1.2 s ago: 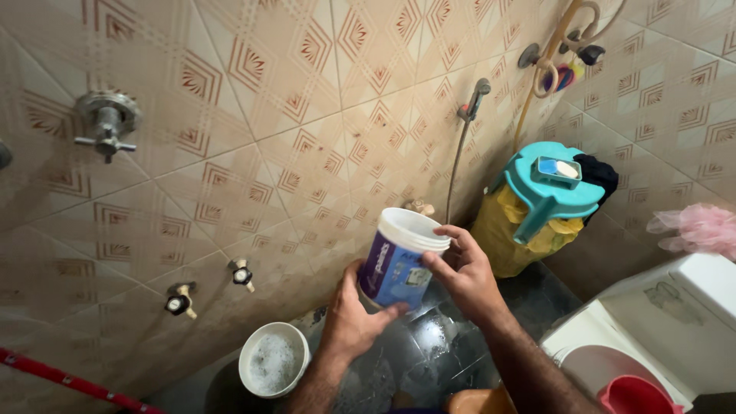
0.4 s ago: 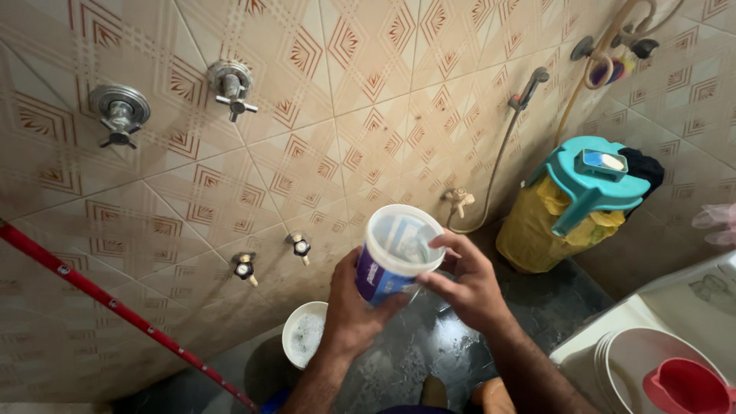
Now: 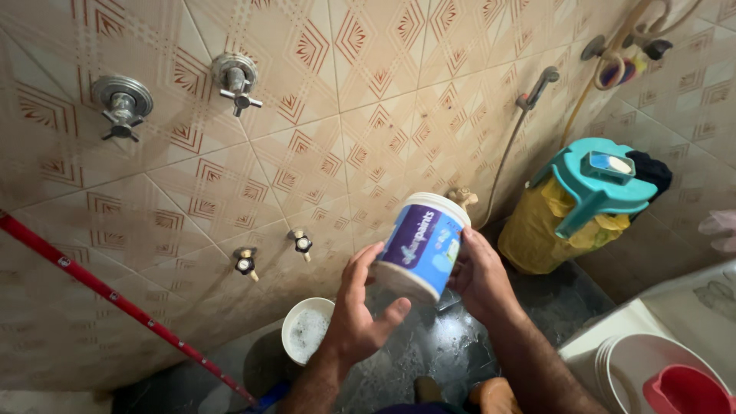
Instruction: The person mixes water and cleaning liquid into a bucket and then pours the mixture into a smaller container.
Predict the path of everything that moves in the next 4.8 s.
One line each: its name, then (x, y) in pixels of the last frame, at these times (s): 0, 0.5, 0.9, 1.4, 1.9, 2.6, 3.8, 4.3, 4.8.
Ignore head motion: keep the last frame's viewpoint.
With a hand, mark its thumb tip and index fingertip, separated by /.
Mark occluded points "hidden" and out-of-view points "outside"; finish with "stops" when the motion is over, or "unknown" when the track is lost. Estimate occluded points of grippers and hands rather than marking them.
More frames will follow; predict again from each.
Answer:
small white paint tub with blue and purple label: (422, 247) (469, 224) (469, 200) (470, 197) (476, 196) (428, 265) (312, 343) (327, 313) (331, 288)
left hand: (407, 302)/(377, 244) (470, 251)/(442, 205) (468, 221)/(435, 201) (483, 235)/(431, 205) (487, 238)/(418, 206) (431, 304)/(396, 293) (285, 353)/(261, 343) (278, 281)/(252, 275) (276, 262)/(255, 250)
right hand: (469, 230)/(447, 230) (471, 230)/(445, 246) (505, 185)/(479, 201) (509, 216)/(497, 158) (540, 176)/(477, 171) (439, 281)/(439, 252) (322, 362)/(331, 334) (338, 332)/(338, 304) (344, 307)/(346, 280)

